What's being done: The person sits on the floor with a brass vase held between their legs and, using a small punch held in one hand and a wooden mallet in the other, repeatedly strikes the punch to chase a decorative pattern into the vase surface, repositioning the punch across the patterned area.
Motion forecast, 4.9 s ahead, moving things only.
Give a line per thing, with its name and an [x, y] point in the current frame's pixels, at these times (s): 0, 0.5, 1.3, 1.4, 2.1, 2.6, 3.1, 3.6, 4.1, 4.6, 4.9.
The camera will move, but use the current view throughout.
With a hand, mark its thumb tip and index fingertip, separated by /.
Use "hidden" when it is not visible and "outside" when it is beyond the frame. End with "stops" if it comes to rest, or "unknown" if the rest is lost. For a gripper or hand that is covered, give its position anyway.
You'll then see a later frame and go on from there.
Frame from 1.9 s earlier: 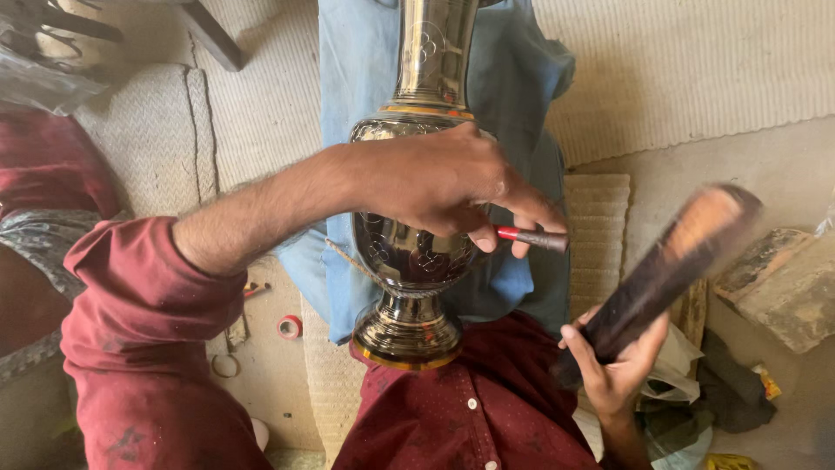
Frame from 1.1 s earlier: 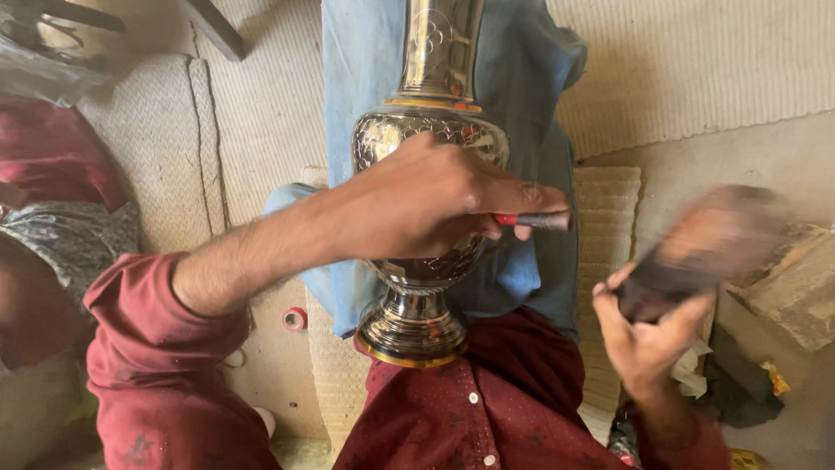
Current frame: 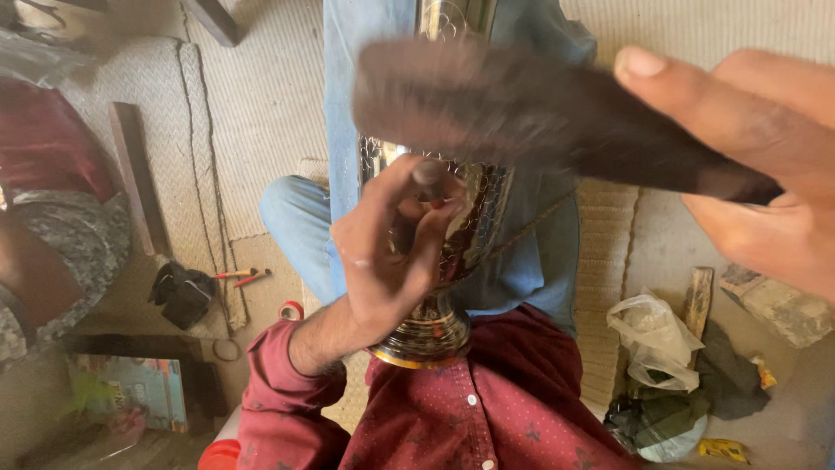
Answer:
small metal punch with red band: [431, 183] hidden hidden hidden [435, 198] [520, 200] [536, 248] [512, 202] [443, 192] [395, 200] [420, 195]
dark wooden mallet stick: [555, 120] [530, 188] [507, 200] [412, 223] [581, 130] [643, 206] [727, 301] [790, 221] [629, 123] [533, 128] [481, 136]
left hand: [435, 207]/[421, 157] [427, 246]/[328, 249] [424, 247]/[338, 229] [430, 249]/[350, 233] [449, 207]/[424, 179] [496, 223]/[538, 172] [495, 263]/[579, 241] [496, 228]/[536, 169] [446, 214]/[426, 164] [432, 213]/[369, 188] [434, 220]/[364, 194]
right hand: [695, 168]/[635, 83] [726, 202]/[597, 172] [708, 195]/[541, 193] [705, 201]/[537, 193] [680, 202]/[639, 122] [609, 256]/[670, 186] [632, 300]/[699, 290] [680, 246]/[760, 188] [727, 203]/[680, 126] [730, 143]/[606, 94] [722, 142]/[581, 107]

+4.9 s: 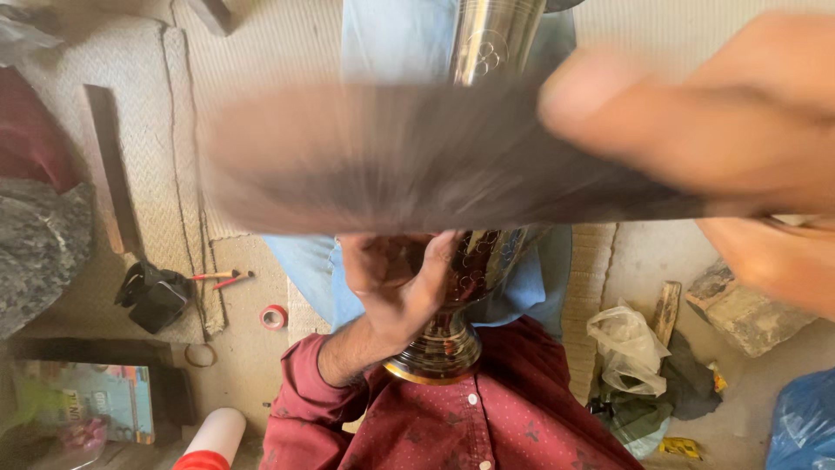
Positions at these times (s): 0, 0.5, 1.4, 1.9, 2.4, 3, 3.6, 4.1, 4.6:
small metal punch with red band: [432, 210] [484, 204] [547, 280] [545, 258] [477, 210] [411, 197] [473, 191] [497, 193] [531, 234]
dark wooden mallet stick: [496, 157] [619, 162] [714, 348] [744, 289] [762, 122] [543, 86] [597, 120] [699, 109] [650, 249]
left hand: [443, 235]/[378, 207] [483, 227]/[486, 177] [510, 286]/[596, 289] [466, 256]/[576, 241] [470, 229]/[484, 186] [450, 213]/[398, 180] [475, 216]/[465, 160] [492, 228]/[501, 157] [505, 244]/[560, 198]
right hand: [719, 180]/[600, 140] [720, 225]/[676, 125] [623, 315]/[716, 321] [642, 284]/[706, 266] [697, 213]/[700, 193] [711, 161]/[620, 98] [720, 168]/[647, 101] [723, 222]/[707, 129] [676, 279]/[702, 232]

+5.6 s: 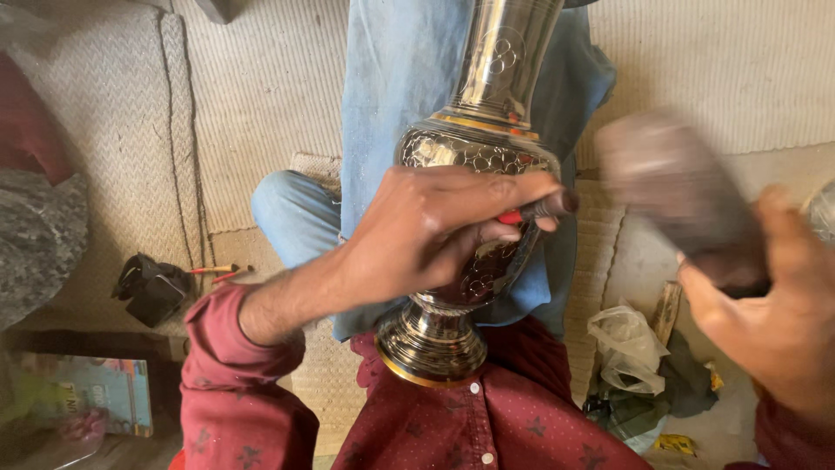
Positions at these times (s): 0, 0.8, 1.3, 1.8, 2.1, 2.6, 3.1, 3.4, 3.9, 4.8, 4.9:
small metal punch with red band: [535, 209] [454, 193] [512, 184] [560, 232] [567, 258] [573, 259] [565, 261] [498, 166] [439, 184] [568, 233] [571, 240]
dark wooden mallet stick: [691, 202] [557, 133] [607, 181] [670, 243] [723, 299] [709, 305] [713, 311] [643, 223] [626, 74] [737, 249] [738, 274]
left hand: [505, 232]/[546, 179] [472, 202]/[439, 163] [503, 216]/[513, 155] [500, 240]/[596, 202] [523, 273]/[607, 245] [529, 272]/[622, 258] [507, 256]/[604, 251] [508, 197]/[522, 141] [472, 203]/[428, 165] [522, 246]/[615, 216] [522, 254]/[612, 228]
right hand: [710, 258]/[732, 209] [694, 154]/[686, 120] [734, 195]/[743, 165] [687, 283]/[727, 246] [651, 292]/[702, 285] [642, 304]/[709, 302] [659, 295]/[722, 291] [641, 264]/[684, 217] [705, 160]/[680, 132] [636, 287]/[707, 244] [639, 291]/[709, 266]

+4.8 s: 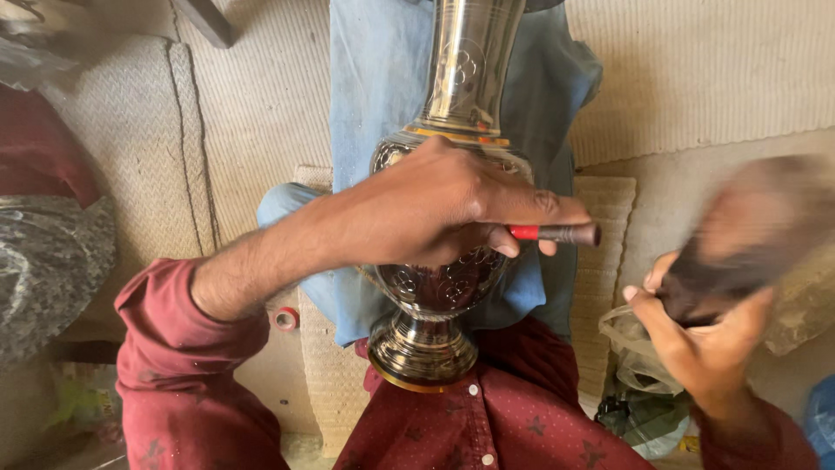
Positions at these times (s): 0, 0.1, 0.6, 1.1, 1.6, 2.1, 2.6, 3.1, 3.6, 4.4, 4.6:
small metal punch with red band: [552, 234] [555, 241] [548, 281] [490, 184] [454, 199] [452, 188] [543, 202] [566, 260] [498, 179] [527, 227] [545, 250]
dark wooden mallet stick: [744, 242] [746, 268] [716, 365] [671, 190] [572, 143] [630, 76] [739, 155] [691, 296] [688, 378] [775, 333] [751, 247]
left hand: [509, 249]/[596, 216] [509, 257]/[593, 228] [510, 283]/[596, 286] [479, 209]/[487, 144] [464, 209]/[446, 174] [470, 211]/[442, 166] [512, 226]/[559, 172] [516, 271]/[612, 265] [495, 215]/[512, 157] [502, 249]/[549, 203] [505, 264]/[584, 231]
right hand: [641, 284]/[711, 238] [644, 289]/[715, 261] [634, 304]/[704, 315] [692, 230]/[751, 207] [728, 186]/[639, 123] [745, 176]/[691, 96] [687, 246]/[716, 212] [617, 303]/[694, 280] [555, 299]/[692, 298] [683, 304]/[765, 282] [644, 301]/[687, 281]

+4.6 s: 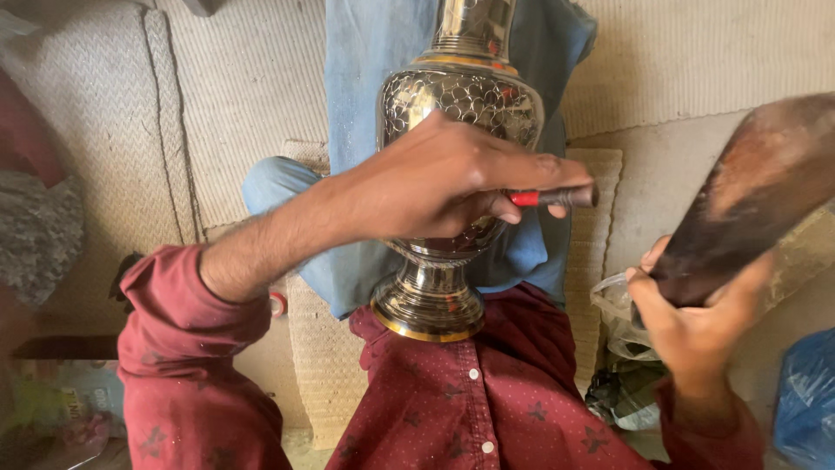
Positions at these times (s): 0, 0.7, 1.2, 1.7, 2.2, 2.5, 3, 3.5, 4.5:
small metal punch with red band: [551, 197] [561, 225] [551, 245] [545, 204] [527, 184] [492, 169] [437, 192] [553, 195] [560, 234]
dark wooden mallet stick: [737, 202] [679, 288] [645, 275] [717, 210] [662, 141] [765, 90] [551, 134] [652, 221] [670, 308]
left hand: [508, 218]/[592, 171] [511, 242]/[607, 225] [505, 252]/[596, 247] [475, 220]/[572, 180] [478, 203]/[535, 155] [463, 191]/[488, 128] [457, 194]/[417, 155] [520, 214]/[588, 165] [513, 251]/[612, 241]
right hand: [636, 265]/[678, 239] [612, 287]/[693, 283] [611, 276]/[671, 269] [663, 253]/[727, 228] [663, 204]/[686, 168] [683, 187]/[696, 128] [700, 140]/[593, 90] [604, 289]/[644, 230] [599, 297]/[698, 283]

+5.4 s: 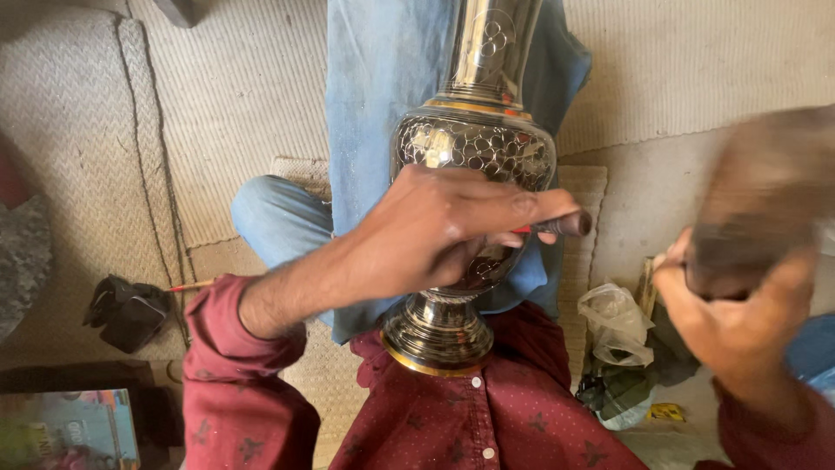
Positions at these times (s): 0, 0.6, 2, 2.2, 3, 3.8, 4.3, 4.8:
small metal punch with red band: [551, 226] [452, 198] [444, 194] [444, 210] [404, 214] [460, 190] [546, 187] [564, 242]
dark wooden mallet stick: [757, 202] [556, 118] [621, 44] [573, 134] [440, 95] [544, 84] [698, 163] [685, 268]
left hand: [488, 236]/[572, 198] [467, 216]/[448, 173] [469, 205]/[440, 157] [469, 219]/[426, 190] [456, 216]/[385, 202] [477, 215]/[454, 175] [524, 217]/[560, 155] [513, 246]/[617, 228]
right hand: [666, 262]/[740, 210] [689, 166]/[608, 93] [748, 151]/[682, 39] [742, 115]/[603, 70] [722, 70]/[511, 73] [706, 144]/[573, 54] [711, 222]/[767, 136] [684, 276]/[735, 262]

